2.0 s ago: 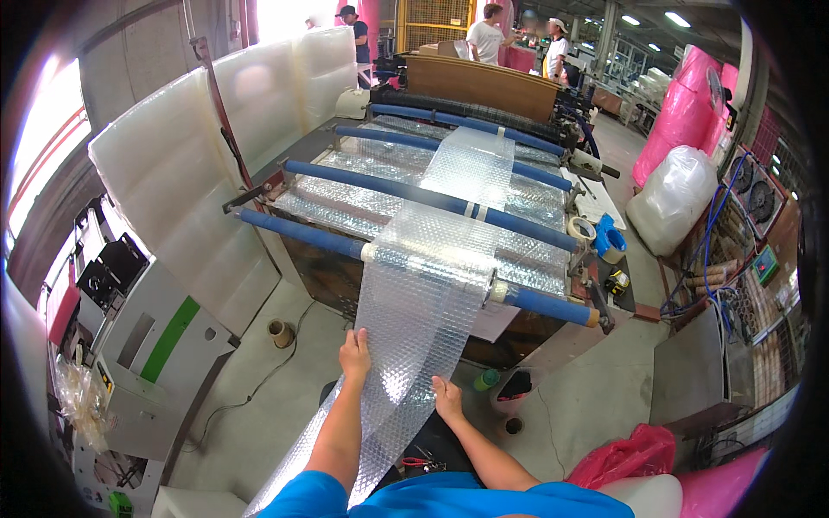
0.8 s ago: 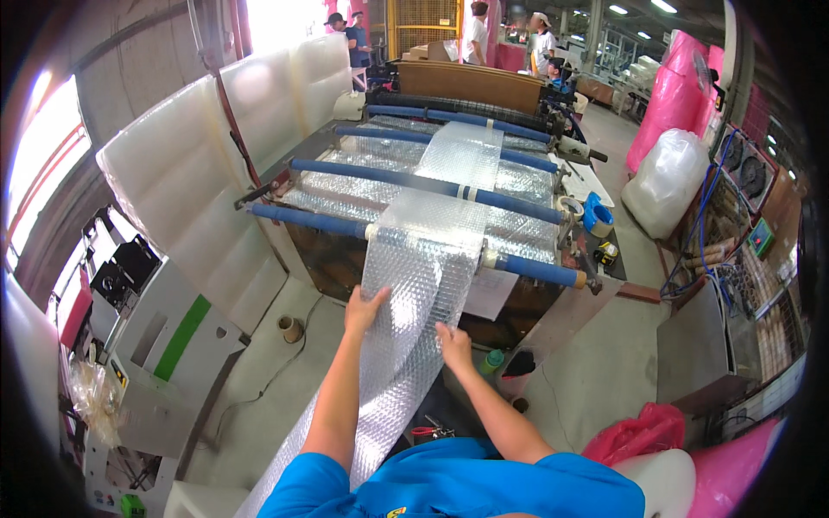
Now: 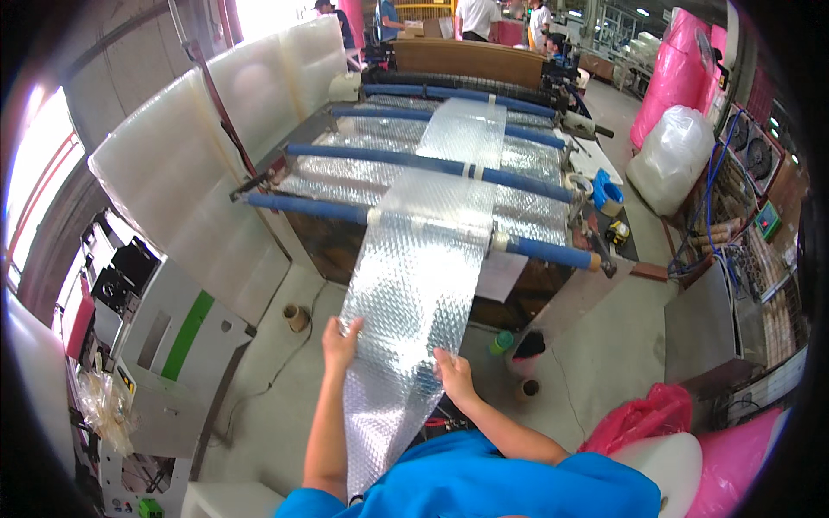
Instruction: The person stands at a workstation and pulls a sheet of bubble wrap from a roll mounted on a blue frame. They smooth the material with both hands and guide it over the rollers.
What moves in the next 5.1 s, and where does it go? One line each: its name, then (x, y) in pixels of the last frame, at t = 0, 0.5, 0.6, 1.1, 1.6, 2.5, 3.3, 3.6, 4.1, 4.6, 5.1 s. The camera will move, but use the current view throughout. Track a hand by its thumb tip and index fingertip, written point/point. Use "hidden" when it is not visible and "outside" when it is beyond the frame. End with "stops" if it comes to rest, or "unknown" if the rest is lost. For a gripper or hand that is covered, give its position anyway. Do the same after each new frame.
clear bubble wrap sheet: (412, 291) (419, 280) (419, 278) (414, 279) (418, 273) (406, 285) (414, 279) (413, 279) (410, 279) (415, 267) (412, 274)
left hand: (358, 319)/(346, 324) (383, 310)/(368, 315) (384, 308)/(368, 313) (382, 308)/(365, 310) (383, 262)/(367, 264) (337, 294)/(333, 307) (368, 300)/(364, 304) (367, 299)/(364, 303) (366, 303)/(363, 307) (372, 242)/(365, 249) (375, 308)/(355, 305)
right hand: (437, 351)/(436, 368) (442, 337)/(442, 346) (442, 335)/(441, 343) (439, 335)/(439, 344) (451, 286)/(449, 300) (435, 340)/(428, 358) (441, 327)/(441, 337) (441, 328)/(440, 334) (437, 334)/(435, 342) (450, 272)/(445, 282) (432, 335)/(432, 344)

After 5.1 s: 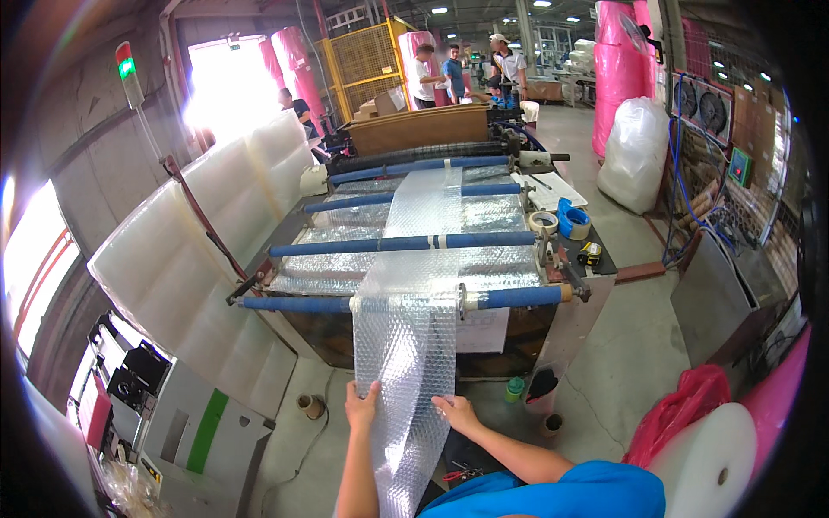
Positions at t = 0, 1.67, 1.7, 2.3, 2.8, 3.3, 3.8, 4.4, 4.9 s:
clear bubble wrap sheet: (405, 347) (415, 352) (416, 352) (418, 346) (413, 343) (394, 369) (407, 367) (414, 352) (417, 353)
left hand: (378, 384)/(359, 384) (364, 380)/(368, 388) (365, 380)/(368, 388) (362, 340)/(366, 348) (389, 373)/(364, 371) (329, 377)/(331, 391) (359, 396)/(354, 403) (387, 392)/(372, 394) (389, 393)/(374, 392)
right hand: (434, 398)/(437, 407) (450, 401)/(453, 414) (450, 401)/(453, 413) (451, 357)/(452, 371) (443, 387)/(451, 395) (437, 419)/(440, 436) (445, 422)/(449, 437) (447, 407)/(452, 414) (448, 409)/(454, 417)

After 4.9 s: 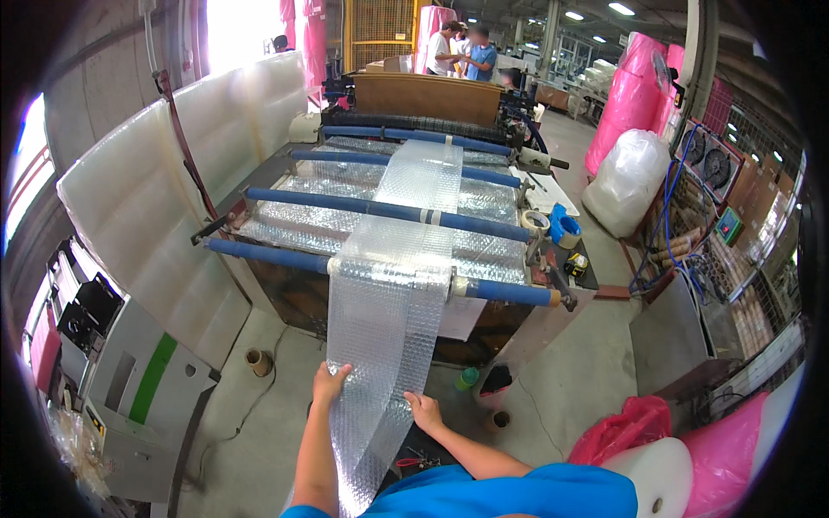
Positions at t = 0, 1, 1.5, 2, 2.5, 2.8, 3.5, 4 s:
clear bubble wrap sheet: (383, 326) (377, 329) (372, 346) (381, 331) (385, 333) (383, 329) (385, 319) (379, 345)
left hand: (349, 365)/(332, 361) (341, 379)/(311, 372) (307, 376)/(297, 377) (350, 374)/(330, 371) (353, 376)/(330, 374) (353, 380)/(328, 375) (359, 305)/(329, 302) (331, 380)/(302, 374)
right hand: (407, 391)/(411, 399) (399, 394)/(400, 396) (404, 402)/(406, 418) (409, 385)/(410, 398) (411, 384)/(408, 391) (410, 386)/(409, 395) (422, 310)/(421, 315) (406, 379)/(407, 387)

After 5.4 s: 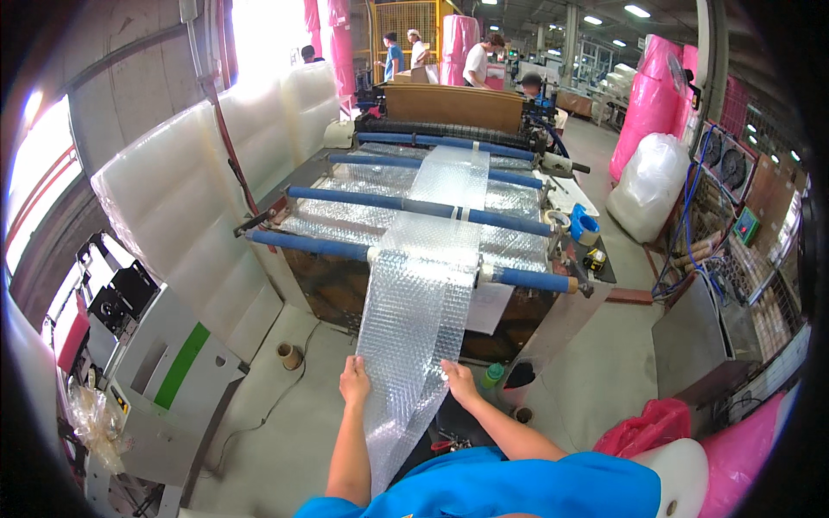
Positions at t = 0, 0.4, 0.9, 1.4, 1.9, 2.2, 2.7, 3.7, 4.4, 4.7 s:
clear bubble wrap sheet: (413, 321) (416, 318) (415, 315) (410, 320) (398, 329) (418, 321) (417, 317) (416, 312) (410, 322) (410, 319)
left hand: (360, 359)/(359, 360) (362, 362)/(363, 366) (367, 296)/(366, 307) (378, 366)/(357, 362) (346, 366)/(341, 376) (360, 366)/(355, 375) (368, 361)/(364, 367) (371, 323)/(367, 329) (372, 356)/(350, 358) (356, 354)/(349, 359)
right hand: (444, 365)/(440, 370) (445, 368)/(441, 377) (457, 301)/(453, 313) (436, 366)/(437, 375) (437, 384)/(436, 402) (440, 382)/(441, 397) (441, 369)/(442, 383) (449, 335)/(449, 351) (433, 375)/(428, 390) (438, 381)/(434, 400)

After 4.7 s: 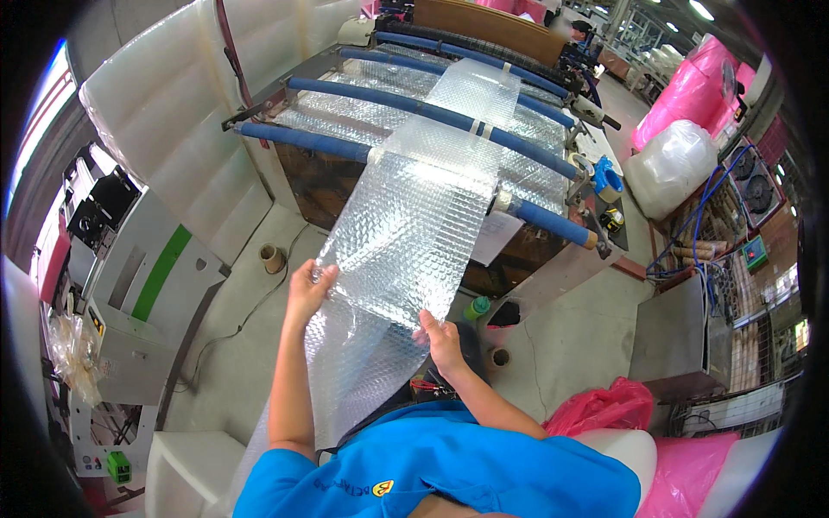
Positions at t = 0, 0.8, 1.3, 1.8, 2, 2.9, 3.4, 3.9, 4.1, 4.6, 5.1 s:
clear bubble wrap sheet: (404, 236) (410, 234) (410, 233) (410, 230) (414, 223) (395, 243) (406, 238) (407, 236) (409, 237) (410, 235) (415, 229)
left hand: (337, 270)/(329, 274) (369, 278)/(351, 273) (369, 277)/(352, 274) (374, 256)/(359, 248) (385, 220)/(366, 215) (323, 269)/(315, 279) (338, 273)/(334, 280) (364, 273)/(343, 270) (365, 274)/(342, 270) (366, 274)/(344, 271) (385, 196)/(363, 195)
right hand: (425, 312)/(417, 332) (428, 297)/(421, 309) (428, 298)/(420, 309) (435, 279)/(430, 291) (448, 244)/(442, 255) (412, 336)/(416, 353) (422, 322)/(424, 339) (426, 308)/(425, 323) (425, 308)/(426, 323) (425, 308)/(426, 322) (455, 235)/(451, 251)

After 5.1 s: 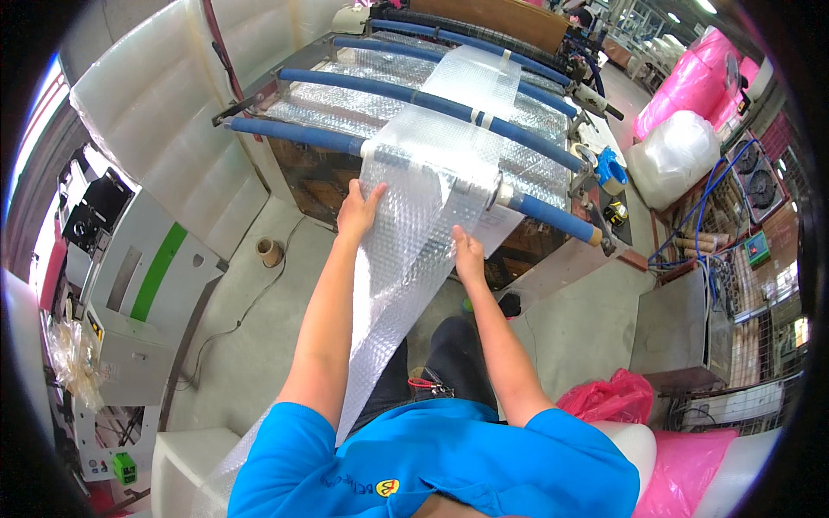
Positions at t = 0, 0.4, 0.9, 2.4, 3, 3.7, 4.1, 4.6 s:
clear bubble wrap sheet: (414, 223) (410, 224) (407, 234) (412, 229) (415, 220) (397, 236) (410, 225) (407, 226)
left hand: (384, 189)/(361, 187) (363, 262)/(342, 249) (338, 273)/(328, 276) (352, 268)/(344, 269) (376, 182)/(360, 184) (335, 265)/(317, 257) (358, 260)/(343, 262) (345, 259)/(337, 263)
right hand: (456, 230)/(452, 246) (431, 281)/(431, 288) (433, 301)/(429, 315) (435, 287)/(432, 299) (469, 205)/(459, 218) (424, 313)/(419, 331) (432, 284)/(430, 298) (429, 291)/(425, 303)

